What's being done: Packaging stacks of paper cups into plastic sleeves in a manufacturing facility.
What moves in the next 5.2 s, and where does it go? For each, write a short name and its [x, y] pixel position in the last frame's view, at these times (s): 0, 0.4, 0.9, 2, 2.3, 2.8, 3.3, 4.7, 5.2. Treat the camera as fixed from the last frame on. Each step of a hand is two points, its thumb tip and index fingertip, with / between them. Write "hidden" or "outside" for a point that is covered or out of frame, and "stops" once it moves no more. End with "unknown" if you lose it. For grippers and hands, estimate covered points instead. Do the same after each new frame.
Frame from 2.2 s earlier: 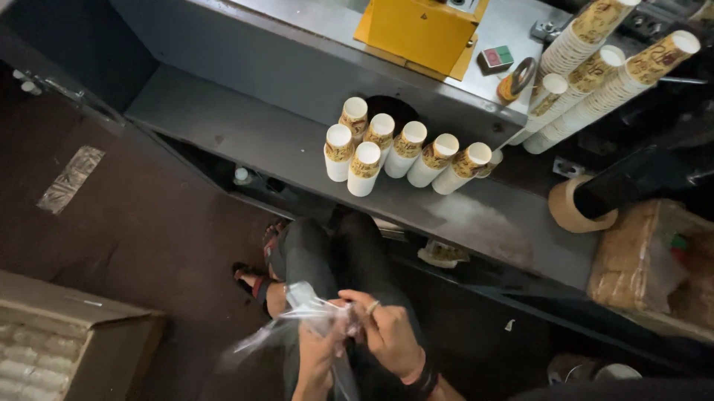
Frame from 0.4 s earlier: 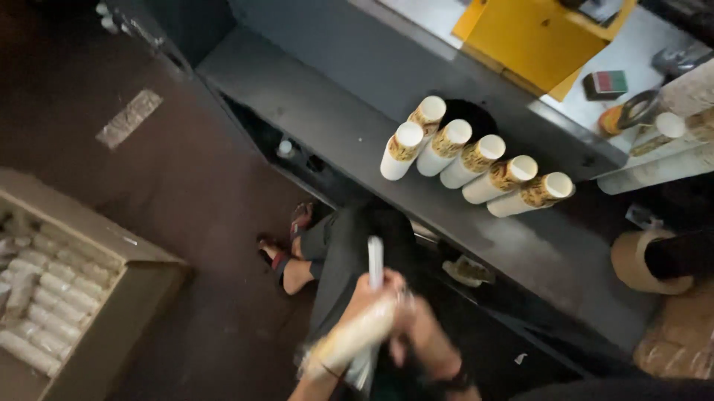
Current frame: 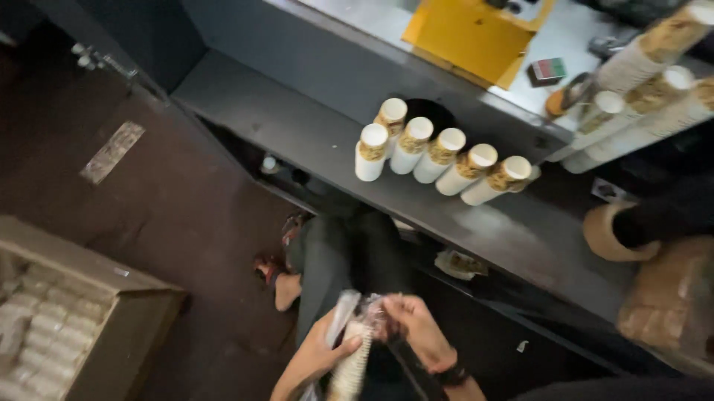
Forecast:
bundle of clear plastic sleeves: [339, 323] [318, 328] hidden [322, 300] [324, 300] [377, 349] [335, 156] [363, 301] [327, 326]
short stack of paper cups: [370, 153] [370, 153] [370, 153] [370, 153] [370, 153] [370, 153] [370, 153] [351, 368] [361, 357]
clear plastic sleeve: hidden hidden hidden [355, 334] [359, 337] [376, 379] [378, 180] [361, 360] [362, 357]
left hand: [358, 340]/[366, 320] [337, 354]/[339, 334] unknown
right hand: [380, 308]/[365, 320] [358, 335]/[348, 333] [371, 323]/[361, 315] [373, 304]/[356, 307] [391, 298]/[382, 302] [375, 362]/[367, 357] [432, 172]/[420, 166] [380, 348]/[358, 357] [365, 309]/[359, 299]

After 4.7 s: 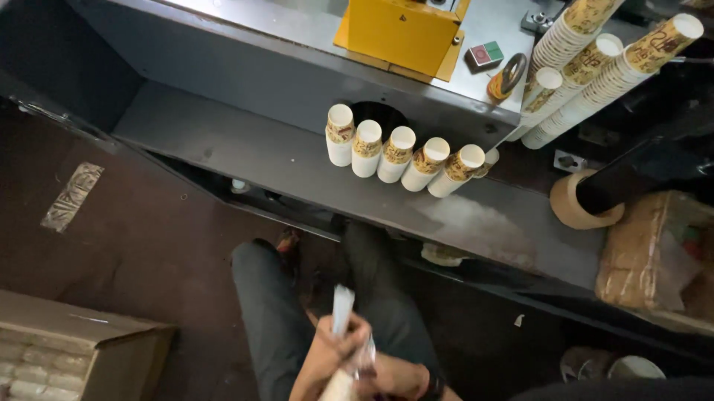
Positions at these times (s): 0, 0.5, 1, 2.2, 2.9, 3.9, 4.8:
bundle of clear plastic sleeves: [341, 315] [312, 345] hidden [317, 331] [387, 365] [369, 287] [301, 339]
short stack of paper cups: [339, 387] [348, 373] hidden hidden hidden hidden hidden
short stack of paper cups: [456, 170] [456, 170] [456, 170] [456, 170] [456, 170] [372, 335] hidden
clear plastic sleeve: hidden hidden hidden [281, 336] [336, 400] [369, 339] hidden
left hand: [363, 326]/[360, 330] [338, 349]/[340, 336] [198, 387]/[194, 379] [348, 329]/[349, 322] [370, 384]/[391, 379] [393, 286]/[396, 288] unknown
right hand: [365, 361]/[346, 373] [337, 328]/[332, 318] [356, 308]/[347, 305] [363, 312]/[348, 302] [392, 385]/[374, 369] [407, 306]/[396, 312] [375, 282]/[375, 259]

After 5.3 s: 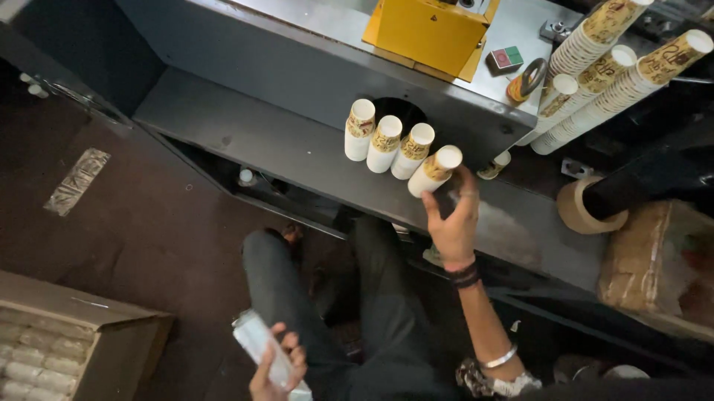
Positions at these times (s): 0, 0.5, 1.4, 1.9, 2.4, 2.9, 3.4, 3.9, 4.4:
bundle of clear plastic sleeves: [268, 354] [365, 310] [325, 307] [314, 312] [357, 285] [376, 258] [333, 332] [308, 335] [180, 397]
short stack of paper cups: [434, 172] [424, 187] [424, 187] [424, 187] [424, 187] [417, 223] [356, 395] [336, 379] hidden
clear plastic sleeve: hidden hidden [350, 347] [351, 353] [373, 352] [413, 224] [357, 384] [335, 379] hidden
left hand: [265, 348]/[279, 326] [371, 331]/[357, 287] [356, 317]/[360, 313] [352, 327]/[352, 332] [389, 305]/[388, 306] [394, 232]/[395, 231] [358, 343]/[356, 339] [325, 351]/[328, 340] outside/[204, 389]
right hand: [424, 193]/[462, 165] [365, 326]/[365, 318] [364, 304]/[346, 312] [375, 325]/[373, 342] [419, 307]/[411, 306] [428, 214]/[426, 206] [350, 391]/[371, 400] [327, 358]/[319, 342] [370, 198]/[370, 175]

